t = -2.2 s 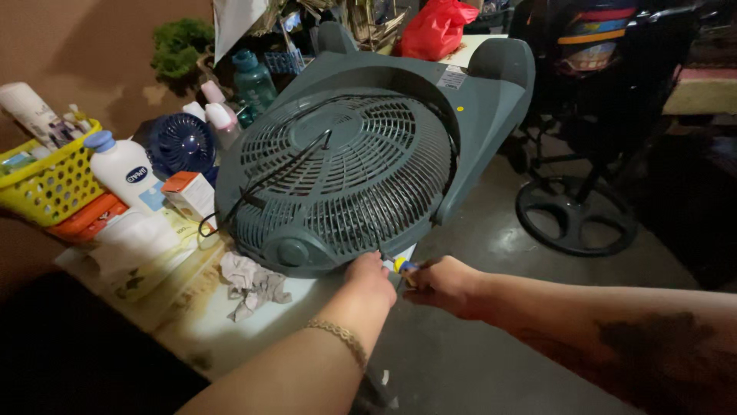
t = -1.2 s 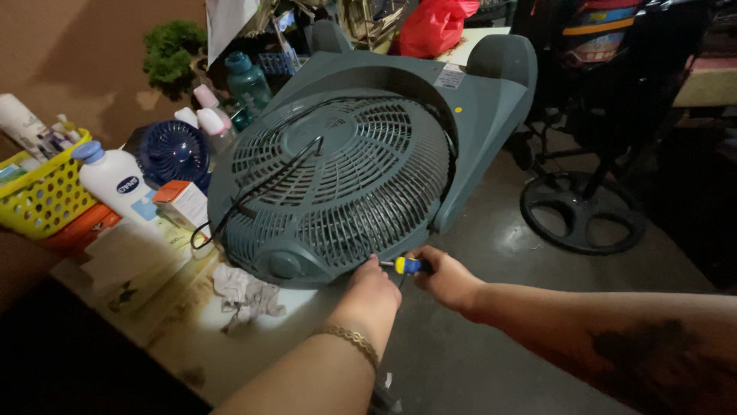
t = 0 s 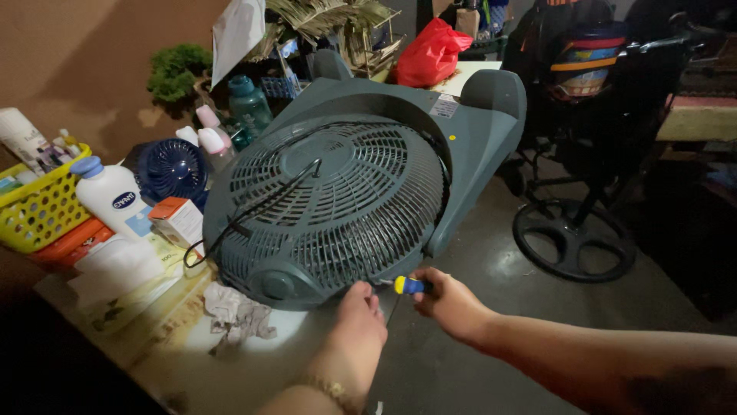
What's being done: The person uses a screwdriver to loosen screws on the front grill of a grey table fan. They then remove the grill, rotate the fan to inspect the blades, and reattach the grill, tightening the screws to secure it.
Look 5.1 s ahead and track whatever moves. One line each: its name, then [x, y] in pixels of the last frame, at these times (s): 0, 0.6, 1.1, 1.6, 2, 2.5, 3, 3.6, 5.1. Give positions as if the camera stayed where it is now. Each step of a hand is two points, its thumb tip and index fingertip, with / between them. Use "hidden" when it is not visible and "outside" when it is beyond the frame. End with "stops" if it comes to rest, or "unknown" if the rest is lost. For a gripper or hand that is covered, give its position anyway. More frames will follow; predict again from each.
grey table fan: [352, 188] [352, 188] [352, 188] [352, 188] [352, 188] [352, 188] [355, 190] [356, 190] [363, 171]
yellow and blue screwdriver: [405, 285] [325, 265] [208, 283] [228, 279] [269, 289] [337, 303] [345, 318] [364, 311] [295, 285]
left hand: [363, 286]/[366, 293] [236, 268]/[240, 266] [206, 285]/[208, 282] [215, 281]/[215, 280] [210, 287]/[210, 280] [222, 271]/[233, 281] [247, 271]/[252, 268] [241, 265]/[242, 270] [258, 237]/[252, 212]
right hand: [414, 297]/[411, 279] [337, 275]/[329, 266] [213, 291]/[221, 285] [223, 287]/[241, 282] [270, 296]/[277, 294] [334, 307]/[334, 311] [351, 299]/[342, 302] [377, 288]/[367, 290] [289, 288]/[311, 273]

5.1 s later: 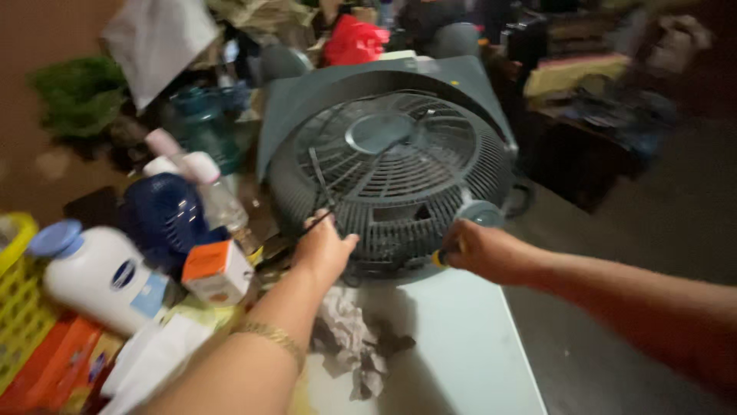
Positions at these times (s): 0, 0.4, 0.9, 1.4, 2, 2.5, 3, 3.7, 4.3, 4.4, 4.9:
yellow and blue screwdriver: [441, 256] [417, 234] [412, 242] [411, 243] [409, 245] [416, 246] [406, 246] [404, 241] stops
left hand: [354, 235]/[330, 214] [357, 238]/[332, 206] [362, 244]/[343, 219] [374, 246]/[350, 194] [374, 246]/[351, 193] [374, 247]/[351, 194] [372, 244]/[349, 192] [392, 248]/[393, 223] [387, 238]/[397, 227] [386, 235]/[396, 225] [395, 251]/[394, 215]
right hand: [443, 258]/[448, 239] [416, 242]/[412, 224] [413, 249]/[413, 237] [412, 254]/[408, 240] [419, 259]/[402, 245] [423, 259]/[416, 231] [409, 254]/[413, 247] [400, 253]/[401, 227] [392, 255]/[409, 237] [398, 257]/[408, 245] [419, 251]/[398, 245]

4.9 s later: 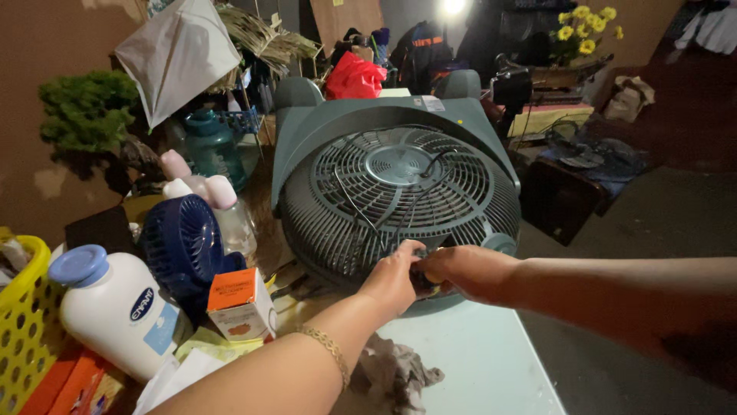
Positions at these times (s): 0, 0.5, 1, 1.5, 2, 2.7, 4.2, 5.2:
left hand: [422, 285]/[420, 248] [431, 278]/[422, 256] [419, 254]/[433, 249] [428, 274]/[432, 249] [431, 269]/[426, 260] [411, 244]/[426, 251] [430, 271]/[430, 253] [441, 285]/[428, 252]
right hand: [447, 285]/[424, 278] [456, 276]/[421, 286] [434, 284]/[424, 274] [438, 275]/[415, 261] [446, 278]/[433, 268] [450, 272]/[435, 261] [444, 281]/[421, 270] [432, 292]/[423, 269]

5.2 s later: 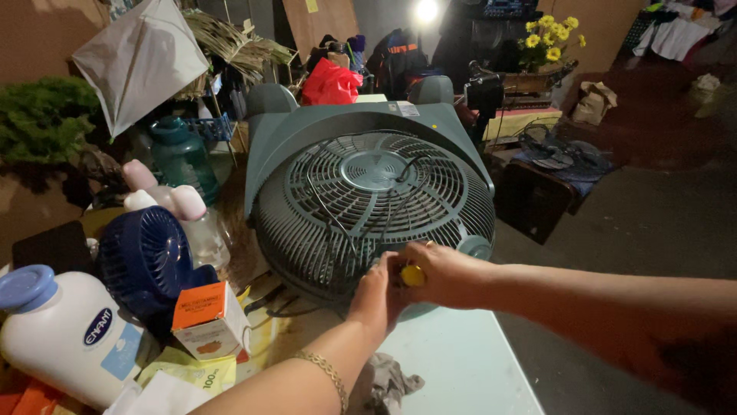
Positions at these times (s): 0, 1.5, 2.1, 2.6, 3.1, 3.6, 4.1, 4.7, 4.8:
yellow and blue screwdriver: [411, 274] [415, 276] [420, 274] [416, 278] [437, 286] [438, 339] [446, 344] [453, 325] [450, 317]
left hand: [421, 292]/[407, 259] [409, 288]/[410, 258] [390, 281]/[402, 255] [397, 289]/[400, 271] [388, 316]/[395, 311] [389, 308]/[394, 309] [386, 303]/[390, 304] stops
right hand: [412, 300]/[403, 277] [418, 283]/[398, 280] [421, 288]/[402, 278] [414, 286]/[414, 266] [442, 281]/[444, 269] [418, 312]/[422, 311] [430, 318]/[428, 316] [440, 297]/[437, 297] [440, 287]/[436, 289]

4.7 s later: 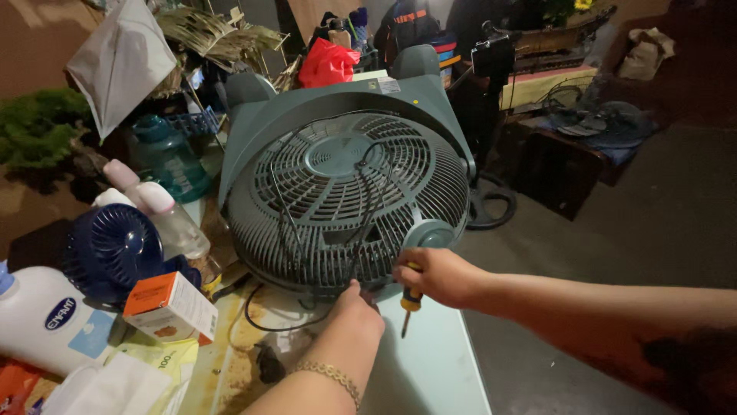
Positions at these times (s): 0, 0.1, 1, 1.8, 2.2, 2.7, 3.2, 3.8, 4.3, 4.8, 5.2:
yellow and blue screwdriver: [411, 300] [408, 292] [385, 249] [312, 287] [354, 276] [384, 271] [409, 252] [511, 204] [488, 174] [473, 102] [419, 104]
left hand: [361, 278]/[364, 281] [361, 277]/[364, 281] [288, 302]/[288, 309] [207, 366]/[211, 372] [216, 370]/[219, 373] [215, 370]/[220, 367] [285, 265]/[284, 237] [424, 203]/[396, 168] [374, 180]/[337, 154] [353, 134]/[335, 150] [322, 136]/[299, 129]
right hand: [396, 273]/[398, 272] [395, 263]/[397, 264] [395, 222]/[385, 229] [319, 256]/[313, 264] [364, 248]/[358, 257] [396, 255]/[385, 261] [417, 234]/[410, 242] [526, 192]/[515, 201] [501, 175]/[485, 182] [468, 97]/[466, 106] [421, 104]/[414, 118]

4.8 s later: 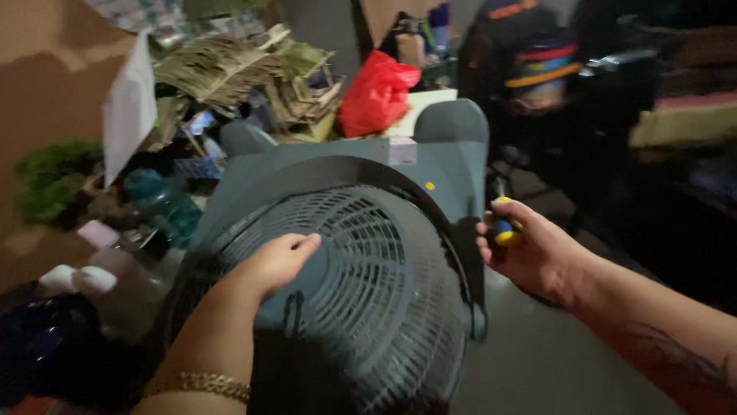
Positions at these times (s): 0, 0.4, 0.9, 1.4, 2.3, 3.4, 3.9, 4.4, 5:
yellow and blue screwdriver: [502, 216] [426, 195] [419, 208] [438, 191] [431, 179] [429, 188] [428, 217] [428, 170] [413, 259]
left hand: [314, 237]/[305, 243] [315, 205]/[296, 191] [328, 187]/[319, 194] [344, 183]/[331, 197] [340, 194]/[336, 191] [233, 222]/[225, 218] [153, 381]/[178, 412] [217, 386]/[220, 405] outside
right hand: [494, 206]/[489, 219] [424, 200]/[417, 213] [417, 216]/[416, 217] [432, 198]/[433, 196] [424, 187]/[421, 191] [421, 198]/[424, 206] [425, 228]/[425, 224] [427, 184]/[424, 189] [397, 280]/[409, 276]

